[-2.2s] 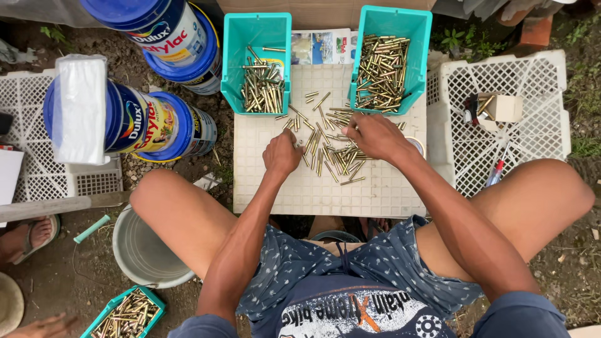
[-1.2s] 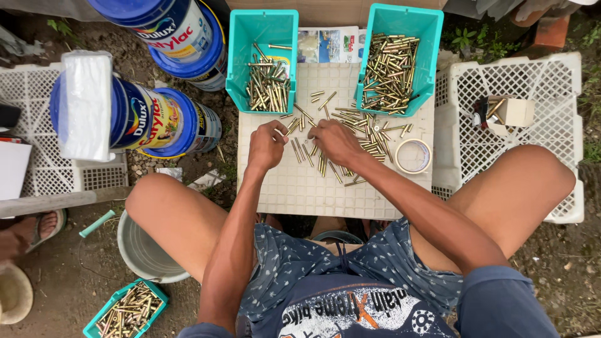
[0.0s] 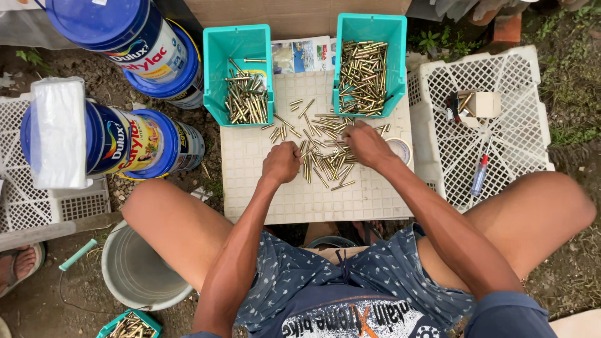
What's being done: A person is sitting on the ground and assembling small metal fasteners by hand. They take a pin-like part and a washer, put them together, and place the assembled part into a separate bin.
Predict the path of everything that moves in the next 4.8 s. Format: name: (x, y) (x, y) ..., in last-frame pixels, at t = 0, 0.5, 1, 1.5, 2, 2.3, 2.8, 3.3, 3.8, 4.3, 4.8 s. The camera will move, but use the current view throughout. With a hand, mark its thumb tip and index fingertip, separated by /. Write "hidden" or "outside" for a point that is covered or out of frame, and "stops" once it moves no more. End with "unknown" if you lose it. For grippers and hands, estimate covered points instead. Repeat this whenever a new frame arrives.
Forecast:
brass anchor bolt: (281, 151) (291, 151) (294, 141) (302, 152) (289, 146) (287, 149) (305, 149) (301, 149) (294, 146) stops
left hand: (299, 160)/(299, 159) (285, 155)/(287, 156) (285, 147)/(288, 145) (306, 154)/(307, 151) (294, 147)/(297, 144) (294, 151)/(296, 150) (304, 155)/(308, 147) (302, 144)/(307, 143) stops
right hand: (346, 141)/(347, 141) (324, 134)/(325, 130) (318, 141)/(324, 135) (311, 151)/(316, 149) (342, 137)/(343, 134) (330, 153)/(326, 151) (340, 143)/(338, 135) (366, 135)/(365, 134) (365, 132)/(365, 135) (359, 134)/(359, 131) (328, 134)/(326, 131)

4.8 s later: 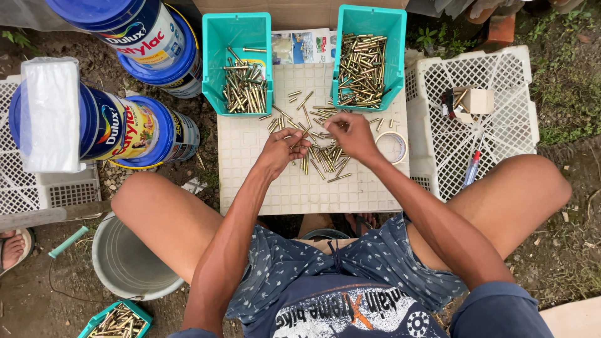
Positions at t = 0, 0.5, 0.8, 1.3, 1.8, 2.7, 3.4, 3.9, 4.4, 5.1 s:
right hand: (326, 124)/(323, 121) (340, 112)/(337, 119) (333, 137)/(334, 139) (335, 154)/(335, 149) (324, 136)/(322, 134) (324, 138)/(323, 134) (322, 141)/(323, 136) (341, 134)/(340, 131) (332, 152)/(333, 153) (330, 157)/(332, 157)

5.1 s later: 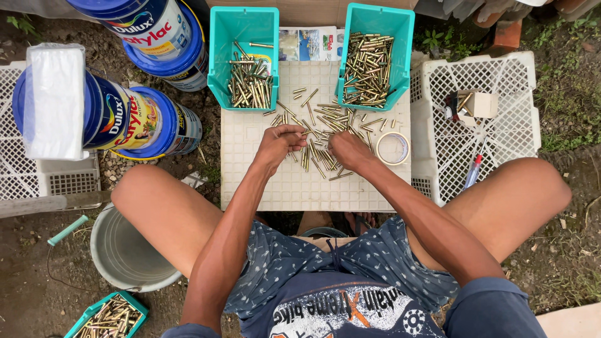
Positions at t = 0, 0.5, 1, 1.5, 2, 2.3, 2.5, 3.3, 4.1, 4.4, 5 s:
brass anchor bolt: (299, 133) (299, 134) (300, 134) (301, 135) (311, 134) (310, 135) (308, 139) (306, 136) (309, 136) (313, 135) (315, 132)
small brass nut: hidden hidden hidden hidden (326, 129) (322, 131) (318, 136) (327, 138) (315, 136) (318, 134) (319, 131)
left hand: (300, 135)/(303, 131) (298, 136)/(303, 131) (300, 135)/(304, 130) (294, 134)/(304, 129) (299, 138)/(306, 131) (300, 138)/(307, 131) (303, 138)/(310, 132) (303, 135)/(307, 134) (308, 135)/(313, 130) (311, 136)/(320, 128) (310, 132)/(319, 125)
right hand: (334, 154)/(336, 155) (336, 154)/(334, 152) (338, 159)/(338, 154) (338, 158)/(342, 157) (323, 129)/(325, 125) (323, 134)/(324, 131) (315, 136)/(315, 133) (329, 142)/(315, 135) (321, 140)/(310, 125) (319, 137)/(314, 120) (316, 137)/(317, 113)

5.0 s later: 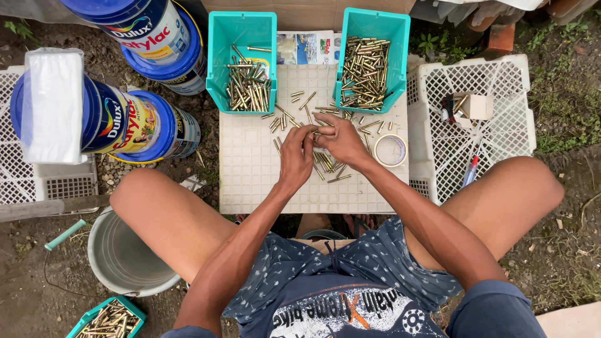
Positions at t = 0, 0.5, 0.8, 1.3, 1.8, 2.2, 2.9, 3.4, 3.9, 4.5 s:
brass anchor bolt: (313, 135) (305, 132) (305, 132) (304, 130) (306, 132) (308, 131) (309, 130) (309, 133) (311, 121) (309, 122)
small brass nut: (317, 134) (318, 123) (314, 128) (313, 127) (315, 130) (315, 130) (316, 128) (314, 133) (323, 119) (323, 122)
left hand: (308, 135)/(317, 128) (308, 129)/(316, 123) (308, 129)/(315, 122) (300, 130)/(301, 117) (303, 131)/(302, 118) (302, 130)/(300, 118) (302, 129)/(301, 117) (303, 130)/(303, 117) (297, 122)/(301, 119) (291, 119)/(298, 118)
right hand: (314, 140)/(315, 116) (323, 123)/(322, 103) (318, 129)/(319, 109) (313, 129)/(315, 107) (314, 125)/(312, 116) (318, 129)/(310, 117) (314, 132)/(308, 120) (314, 128)/(315, 140) (323, 109)/(326, 135) (313, 133)/(320, 119)

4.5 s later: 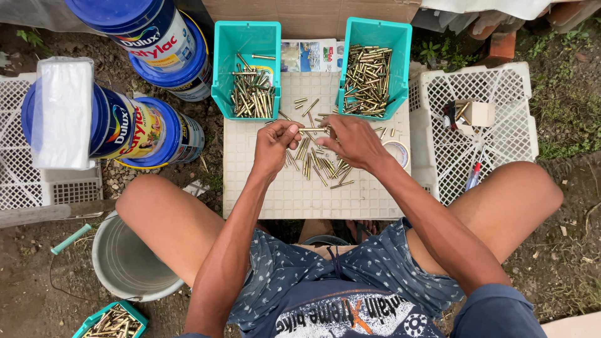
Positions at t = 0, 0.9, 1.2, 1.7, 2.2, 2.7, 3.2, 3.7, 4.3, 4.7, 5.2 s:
brass anchor bolt: (313, 130) (314, 132) (313, 131) (310, 132) (308, 132) (308, 130) (309, 130) (271, 118) hidden hidden hidden
small brass nut: (327, 130) (326, 134) (326, 132) (320, 132) (317, 135) (319, 131) (320, 130) (278, 111) hidden hidden hidden
left hand: (295, 126)/(301, 125) (297, 127)/(303, 126) (296, 127)/(302, 126) (296, 126)/(303, 126) (294, 125)/(300, 124) (294, 125)/(300, 123) (294, 126)/(300, 124) (263, 127)/(264, 123) (257, 117)/(255, 113) (268, 131)/(269, 128) (302, 152)/(301, 151)
right hand: (317, 140)/(324, 127) (318, 140)/(328, 135) (320, 139)/(329, 130) (322, 128)/(326, 145) (320, 128)/(326, 151) (321, 132)/(327, 137) (321, 119)/(326, 140) (317, 133)/(319, 142) (321, 140)/(323, 145) (333, 139)/(333, 138) (324, 155)/(318, 150)

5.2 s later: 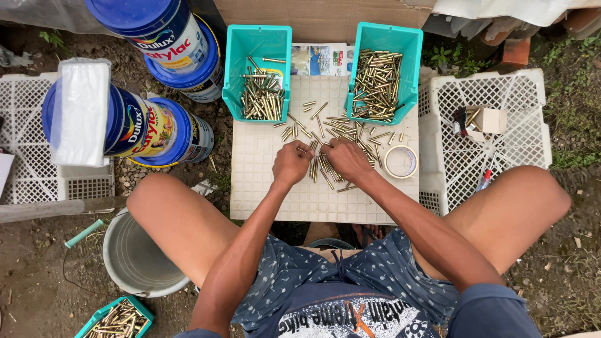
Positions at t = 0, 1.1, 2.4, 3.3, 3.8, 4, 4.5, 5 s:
brass anchor bolt: (304, 151) (310, 152) (329, 145) (333, 137) (326, 145) (322, 149) (326, 144) (322, 153)
small metal washer: hidden hidden (343, 132) (340, 122) (328, 139) (324, 144) stops
left hand: (310, 154)/(309, 153) (317, 154)/(318, 152) (330, 162)/(327, 131) (332, 157)/(333, 136) (325, 147)/(327, 138) (323, 142)/(328, 140) (326, 149)/(326, 145) (325, 142)/(328, 135)
right hand: (332, 157)/(326, 153) (339, 153)/(336, 143) (341, 132)/(342, 127) (341, 122)/(340, 115) (328, 147)/(329, 127) (326, 157)/(325, 133) (325, 138)/(326, 123) (321, 148)/(331, 128)

